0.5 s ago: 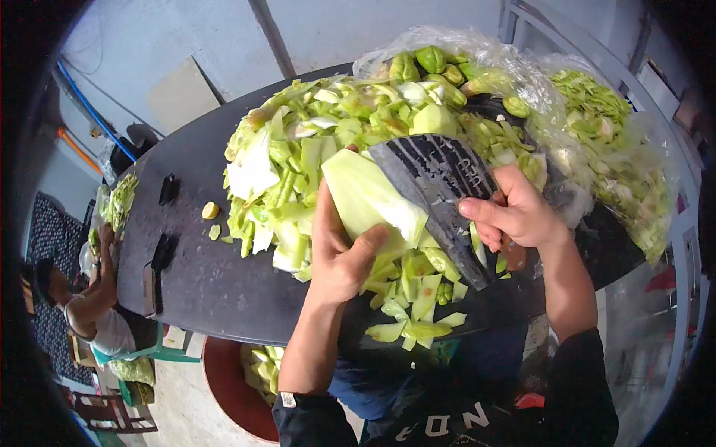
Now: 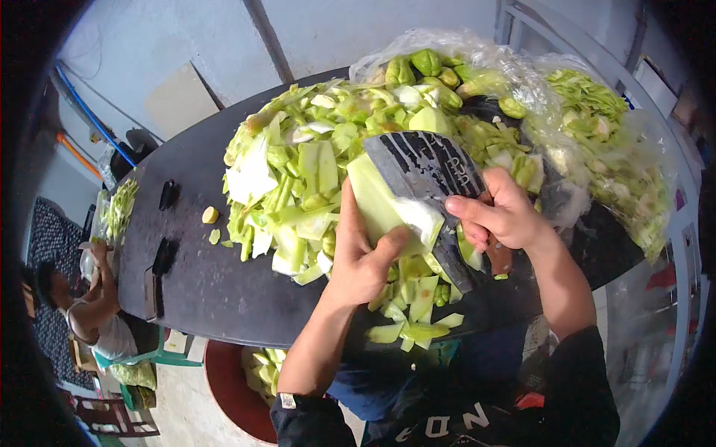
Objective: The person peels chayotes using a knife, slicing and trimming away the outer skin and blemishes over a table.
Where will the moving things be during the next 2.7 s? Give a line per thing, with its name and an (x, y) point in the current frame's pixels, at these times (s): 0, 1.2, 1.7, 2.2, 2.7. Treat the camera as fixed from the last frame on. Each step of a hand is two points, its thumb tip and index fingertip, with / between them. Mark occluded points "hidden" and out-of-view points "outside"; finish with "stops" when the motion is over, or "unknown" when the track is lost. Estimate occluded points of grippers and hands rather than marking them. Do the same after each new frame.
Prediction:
cleaver with wooden handle: (434, 196) (435, 199) (470, 161) (475, 156) (512, 128)
peeled chayote half: (386, 207) (387, 202) (288, 240) hidden hidden
left hand: (405, 231)/(370, 167) (406, 222)/(364, 161) (289, 245)/(266, 217) (252, 384)/(255, 374) (453, 160)/(436, 121)
right hand: (448, 201)/(469, 222) (446, 193)/(466, 212) (476, 153)/(487, 170) (480, 147)/(493, 164) (514, 126)/(523, 148)

